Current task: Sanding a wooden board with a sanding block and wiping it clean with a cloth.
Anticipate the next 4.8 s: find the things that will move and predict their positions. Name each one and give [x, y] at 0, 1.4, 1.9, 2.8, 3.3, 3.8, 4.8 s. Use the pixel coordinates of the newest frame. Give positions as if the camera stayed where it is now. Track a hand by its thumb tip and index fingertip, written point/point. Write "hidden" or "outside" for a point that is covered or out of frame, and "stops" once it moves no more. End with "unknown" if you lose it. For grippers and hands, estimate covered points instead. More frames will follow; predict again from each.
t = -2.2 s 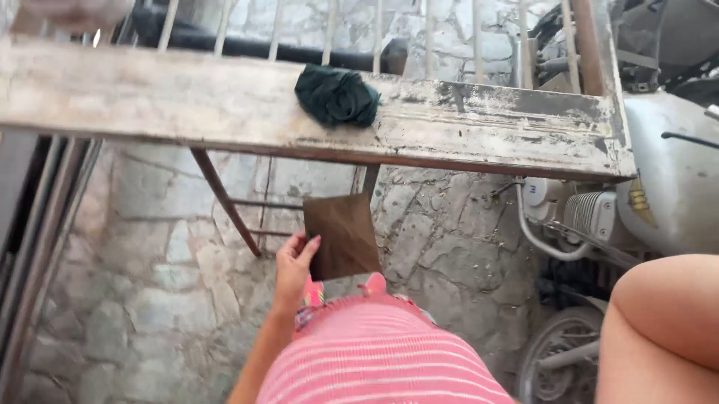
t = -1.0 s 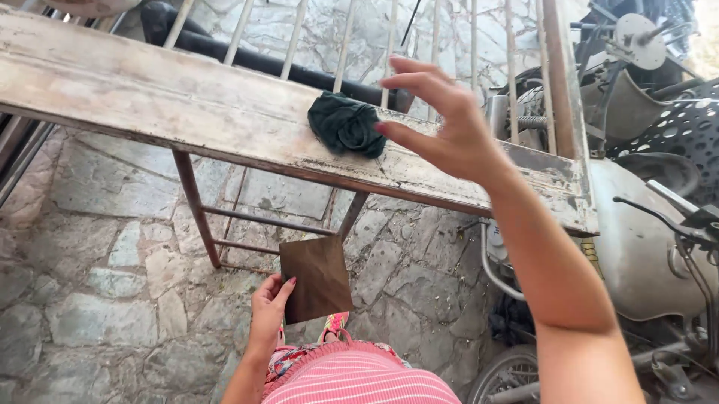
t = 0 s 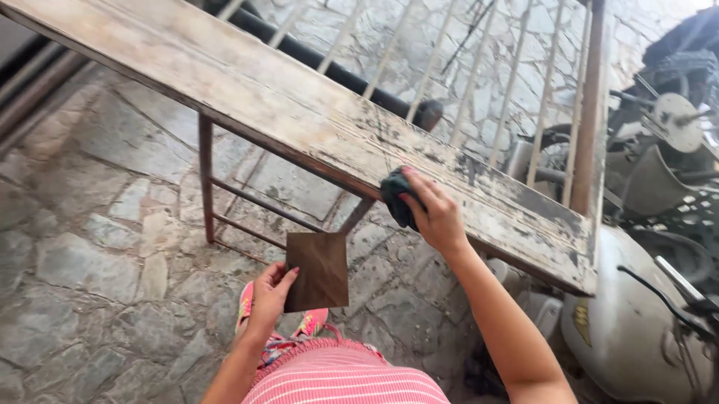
brown sandpaper sheet: [317, 270] [219, 254] [261, 243] [372, 286] [381, 293] [388, 304] [448, 357]
dark green cloth: [400, 198] [280, 120] [336, 160] [459, 226] [480, 241] [589, 319] [458, 322]
left hand: [299, 268]/[296, 266] [192, 255]/[189, 254] [237, 241]/[238, 239] [355, 285]/[351, 285] [362, 297]/[358, 296] [370, 303]/[368, 301] [459, 315]/[458, 314]
right hand: [405, 191]/[405, 169] [224, 122]/[207, 97] [325, 165]/[318, 142] [451, 240]/[433, 229] [484, 252]/[461, 247] [567, 326]/[581, 307] [493, 334]/[494, 316]

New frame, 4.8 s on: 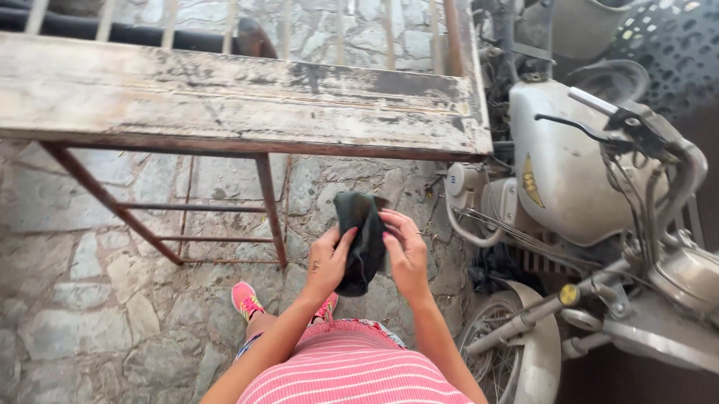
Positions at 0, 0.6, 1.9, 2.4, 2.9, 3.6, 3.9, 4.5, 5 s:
brown sandpaper sheet: [359, 273] [342, 282] hidden hidden hidden [23, 321] outside outside outside
dark green cloth: [359, 236] [355, 233] [377, 145] [425, 149] [140, 156] [243, 192] [242, 146] [1, 135] [91, 79]
left hand: [355, 228]/[360, 228] [357, 232]/[349, 255] unknown
right hand: [385, 233]/[381, 214] [344, 251]/[359, 211] [362, 145]/[397, 155] [407, 137]/[436, 157] [106, 170]/[170, 154] [249, 232]/[239, 213] [245, 163]/[207, 158] outside [112, 71]/[120, 46]

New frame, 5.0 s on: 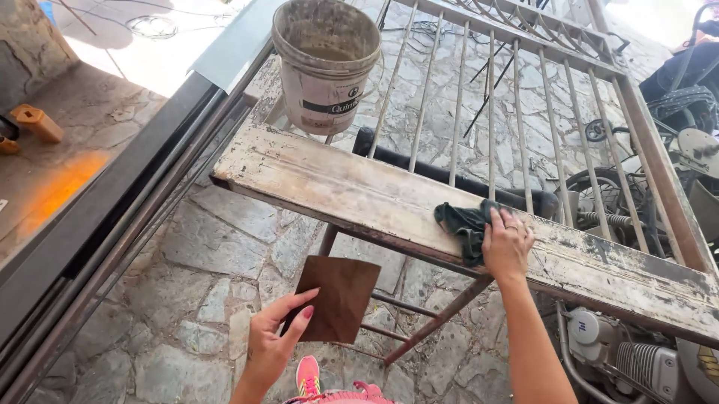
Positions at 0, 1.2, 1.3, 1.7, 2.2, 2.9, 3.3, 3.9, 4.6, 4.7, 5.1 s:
brown sandpaper sheet: [334, 299] [477, 315] [484, 316] [485, 314] [458, 288] outside [312, 47] [565, 143] [606, 376] [597, 350] [566, 299]
dark green cloth: [470, 228] [485, 228] [485, 228] [485, 228] [485, 228] [485, 228] [485, 228] [485, 228] [459, 231] [454, 230] [438, 224]
left hand: [310, 310]/[316, 292] [449, 316]/[455, 301] [460, 316]/[464, 303] [466, 328]/[467, 308] [441, 296]/[444, 279] [280, 276]/[286, 261] [254, 303]/[258, 275] [369, 256]/[380, 249] [499, 206]/[493, 200] [491, 203]/[484, 196] [472, 192]/[462, 193]

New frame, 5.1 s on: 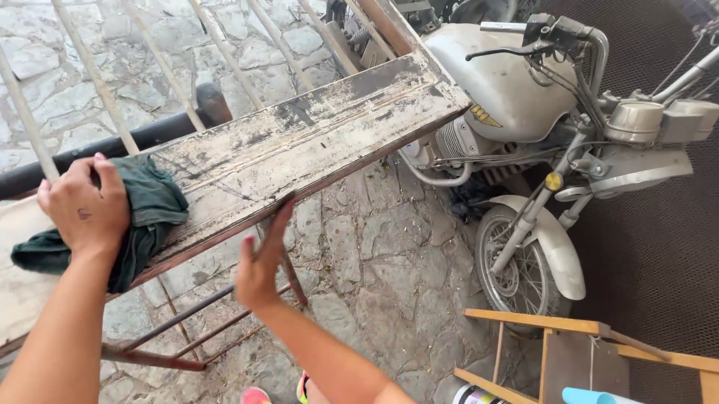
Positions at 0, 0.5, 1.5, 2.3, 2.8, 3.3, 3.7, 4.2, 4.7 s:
brown sandpaper sheet: [270, 219] [270, 222] [326, 185] [360, 165] [367, 163] [373, 156] [393, 145] [393, 146] [400, 146]
left hand: [100, 161]/[105, 164] [93, 166]/[100, 176] [103, 154]/[108, 170] [103, 156]/[107, 170] [107, 152]/[108, 170] [109, 152]/[114, 174] [111, 151]/[116, 173] [108, 152]/[112, 176] [110, 154]/[109, 175]
right hand: [252, 236]/[291, 205] [257, 224]/[295, 204] [315, 178]/[348, 171] [354, 159]/[380, 154] [357, 159]/[358, 150] [365, 151]/[386, 148] [386, 140]/[398, 136] [386, 140]/[406, 139] [395, 139]/[402, 142]

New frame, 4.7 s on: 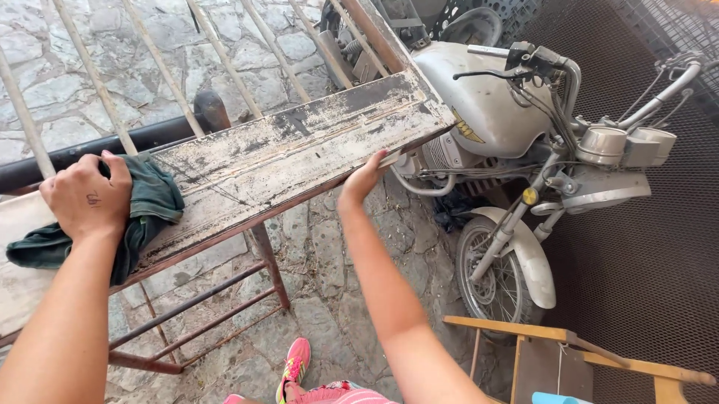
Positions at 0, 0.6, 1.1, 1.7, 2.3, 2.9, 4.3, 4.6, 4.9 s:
brown sandpaper sheet: [389, 159] [398, 155] [403, 149] [396, 155] [400, 143] [381, 159] [414, 144] [383, 163] [371, 170]
right hand: [385, 153]/[391, 155] [395, 144]/[388, 150] [397, 138]/[391, 145] [394, 147]/[401, 149] [399, 136]/[407, 145] [377, 151]/[395, 153] [408, 135]/[422, 135] [383, 153]/[396, 149] [362, 158]/[385, 157]

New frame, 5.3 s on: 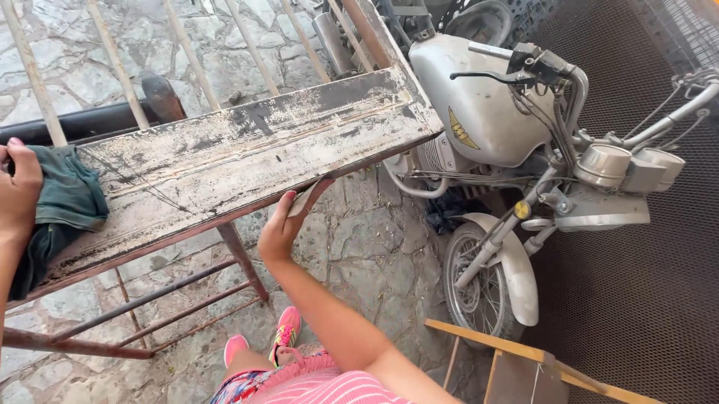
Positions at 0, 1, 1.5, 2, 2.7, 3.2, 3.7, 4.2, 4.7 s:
brown sandpaper sheet: [301, 201] [297, 200] [257, 226] [283, 206] [291, 200] [264, 221] [288, 210] [357, 173] [362, 170]
right hand: [292, 195]/[328, 182] [286, 194]/[324, 181] [247, 220]/[286, 198] [273, 200]/[312, 188] [282, 196]/[316, 186] [253, 218]/[291, 198] [279, 207]/[311, 184] [351, 167]/[373, 159] [356, 165]/[381, 157]

